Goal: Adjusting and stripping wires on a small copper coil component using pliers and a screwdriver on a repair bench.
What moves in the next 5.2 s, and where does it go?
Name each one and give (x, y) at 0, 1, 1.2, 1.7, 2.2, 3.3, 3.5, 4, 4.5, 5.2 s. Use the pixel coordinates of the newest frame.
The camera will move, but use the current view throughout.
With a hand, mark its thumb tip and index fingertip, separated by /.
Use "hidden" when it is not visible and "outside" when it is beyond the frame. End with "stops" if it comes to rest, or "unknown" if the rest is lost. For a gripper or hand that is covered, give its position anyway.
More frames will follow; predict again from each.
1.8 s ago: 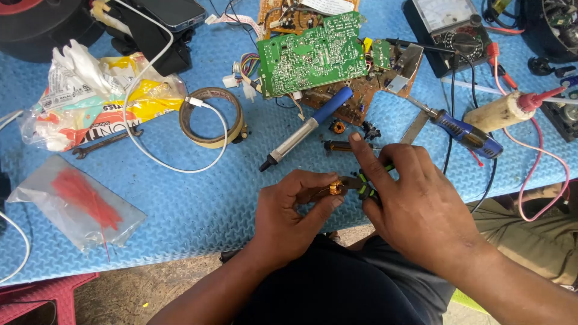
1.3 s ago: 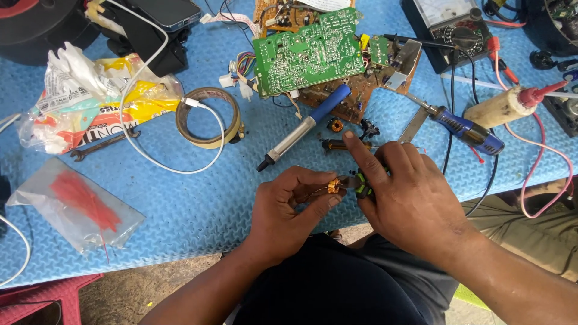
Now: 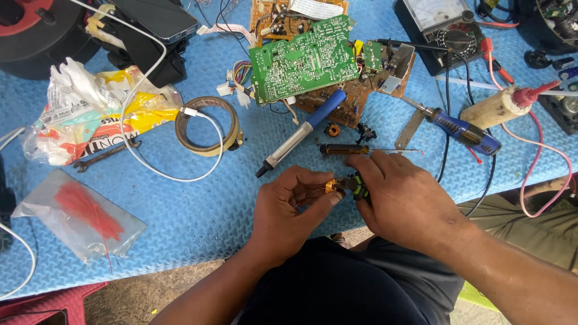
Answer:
small copper toroid coil: (331, 186) (322, 173) (322, 173) (323, 174) (317, 170) (318, 184) (317, 185) (322, 180) (342, 193) (363, 201)
green and black cutting pliers: (358, 186) (369, 182) (365, 182) (360, 182) (353, 160) (359, 162) stops
left hand: (335, 198)/(329, 178) (316, 183)/(323, 161) (316, 183)/(323, 161) (319, 184)/(323, 164) (314, 181)/(317, 163) (323, 200)/(314, 181) (321, 200)/(314, 184) (320, 193)/(320, 172) (343, 202)/(342, 184) (368, 227)/(363, 210)
right hand: (357, 200)/(349, 159) (359, 191)/(351, 151) (363, 198)/(350, 147) (359, 197)/(352, 141) (354, 171)/(352, 140) (335, 196)/(328, 183) (332, 195)/(324, 186) (345, 200)/(345, 162) (349, 208)/(351, 186) (367, 212)/(367, 187)

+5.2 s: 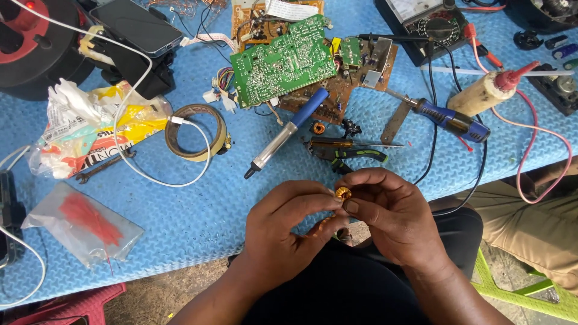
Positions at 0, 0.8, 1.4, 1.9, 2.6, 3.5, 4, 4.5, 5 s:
small copper toroid coil: (343, 193) (334, 193) (327, 195) (336, 201) (307, 180) stops
thin screwdriver with amber and black handle: (353, 144) (353, 144) (353, 144) (353, 144) (354, 143) (393, 202) (363, 219) (357, 220) (345, 226)
left hand: (346, 218)/(338, 202) (331, 208)/(324, 185) (327, 207)/(318, 190) (334, 208)/(332, 196) (312, 188)/(309, 171) (309, 187)/(307, 176) stops
right hand: (352, 204)/(351, 180) (343, 206)/(353, 173) (352, 211)/(348, 185) (346, 212)/(340, 189) (380, 151)/(374, 139) (349, 203)/(354, 195) (333, 207)/(338, 206) (330, 208)/(332, 206) (320, 211)/(323, 204)

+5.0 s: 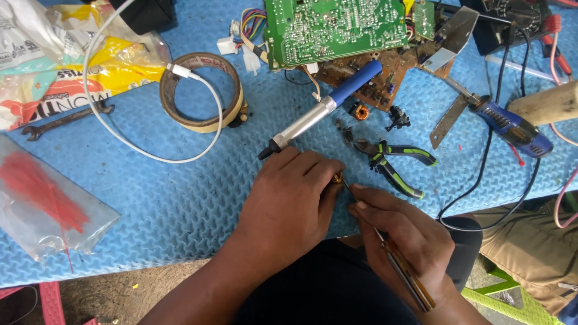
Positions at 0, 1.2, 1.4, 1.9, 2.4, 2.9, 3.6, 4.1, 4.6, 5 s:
thin screwdriver with amber and black handle: (387, 243) (404, 233) (396, 238) (391, 236) (404, 238) (452, 242) (441, 237) (437, 229) (430, 220) (421, 223)
left hand: (338, 186)/(342, 168) (339, 185)/(346, 167) (339, 185)/(342, 165) (341, 186)/(344, 164) (338, 184)/(344, 166) (346, 189)/(352, 162) (342, 189)/(351, 163) (339, 192)/(350, 162) (338, 191)/(349, 164) (335, 187)/(345, 162)
right hand: (352, 218)/(360, 212) (363, 206)/(369, 204) (360, 214)/(364, 210) (355, 209)/(360, 211) (358, 209)/(367, 210) (388, 213)/(401, 204) (379, 214)/(386, 196) (382, 209)/(390, 201) (374, 202)/(378, 196) (363, 202)/(369, 191)

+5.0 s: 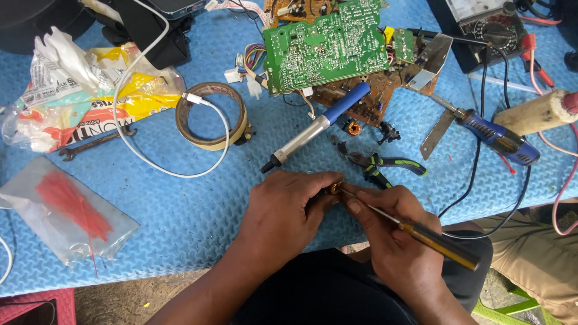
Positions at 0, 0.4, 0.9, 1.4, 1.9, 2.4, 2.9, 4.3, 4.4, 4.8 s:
thin screwdriver with amber and black handle: (404, 225) (401, 225) (434, 235) (450, 240) (413, 225) (409, 219) (409, 210) (407, 228) (406, 227) (396, 220)
left hand: (330, 196)/(338, 174) (331, 194)/(339, 173) (339, 199)/(343, 181) (332, 192)/(330, 199) (333, 194)/(337, 195) (338, 194)/(339, 192) (339, 193)/(343, 189) (336, 192)/(347, 191) stops
right hand: (356, 210)/(362, 200) (353, 208)/(353, 198) (371, 211)/(376, 199) (414, 237)/(422, 229) (418, 231)/(403, 216) (414, 225)/(398, 212) (397, 216)/(380, 204) (401, 236)/(397, 224) (399, 237)/(394, 222) (397, 234)/(391, 221)

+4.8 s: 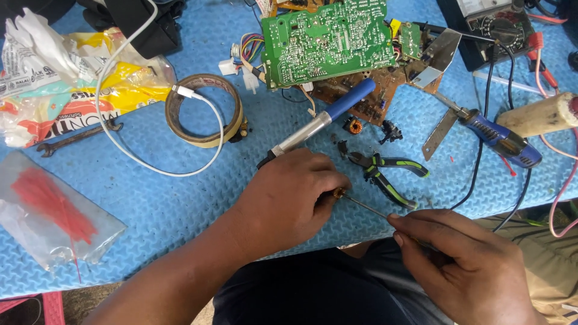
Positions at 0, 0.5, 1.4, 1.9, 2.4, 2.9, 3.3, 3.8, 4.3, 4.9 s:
small copper toroid coil: (340, 192) (338, 191) (346, 184) (368, 173) (362, 183) (336, 174) (345, 179) (337, 176) (339, 175) (340, 182)
green and black cutting pliers: (382, 169) (382, 169) (382, 169) (382, 169) (382, 169) (382, 169) (383, 170) (380, 172) (391, 187) (385, 193)
thin screwdriver with amber and black handle: (397, 224) (385, 216) (481, 231) (489, 187) (438, 189) (450, 153) (463, 162) stops
left hand: (336, 194)/(347, 188) (334, 193)/(347, 185) (342, 189)/(352, 178) (357, 189)/(370, 162) (353, 194)/(366, 176) (328, 180)/(345, 166) (336, 185)/(354, 172) (327, 181)/(348, 170) (331, 179)/(350, 166) (336, 184)/(353, 176)
right hand: (397, 239)/(392, 225) (392, 240)/(382, 222) (466, 237)/(456, 215) (481, 194)/(488, 165) (399, 202)/(408, 153) (439, 148)/(439, 130) (388, 202)/(398, 159) (367, 189)/(386, 155) (374, 203)/(392, 153) (375, 206)/(383, 165)

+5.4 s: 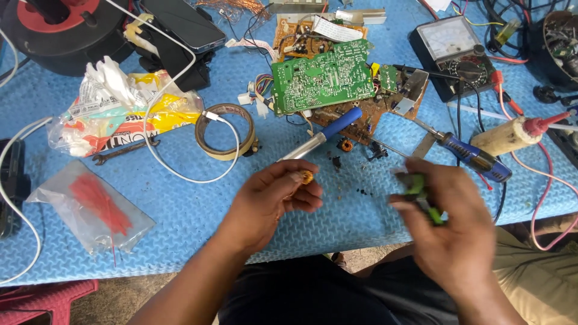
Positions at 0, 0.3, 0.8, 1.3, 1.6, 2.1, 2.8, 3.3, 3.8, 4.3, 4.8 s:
small copper toroid coil: (306, 177) (323, 185) (331, 192) (333, 200) (337, 201) (324, 186) (349, 224) (344, 241) (358, 219) (363, 222) (363, 224)
green and black cutting pliers: (417, 191) (380, 200) (370, 208) (371, 213) (380, 216) (381, 196) (374, 186) stops
left hand: (301, 178)/(316, 171) (319, 188)/(332, 178) (328, 200)/(339, 182) (329, 199)/(344, 193) (330, 201)/(348, 194) (317, 192)/(331, 175) (344, 236)/(345, 224) (331, 249)/(339, 237) (354, 231)/(351, 208) (353, 221)/(362, 209) (357, 223)/(362, 213)
right hand: (393, 201)/(407, 167) (365, 217)/(376, 171) (362, 221)/(368, 180) (364, 222)/(365, 186) (362, 228)/(365, 196) (368, 205)/(382, 170) (362, 230)/(359, 210) (370, 240)/(356, 230) (376, 231)/(380, 217) (379, 226)/(364, 221) (373, 224)/(368, 223)

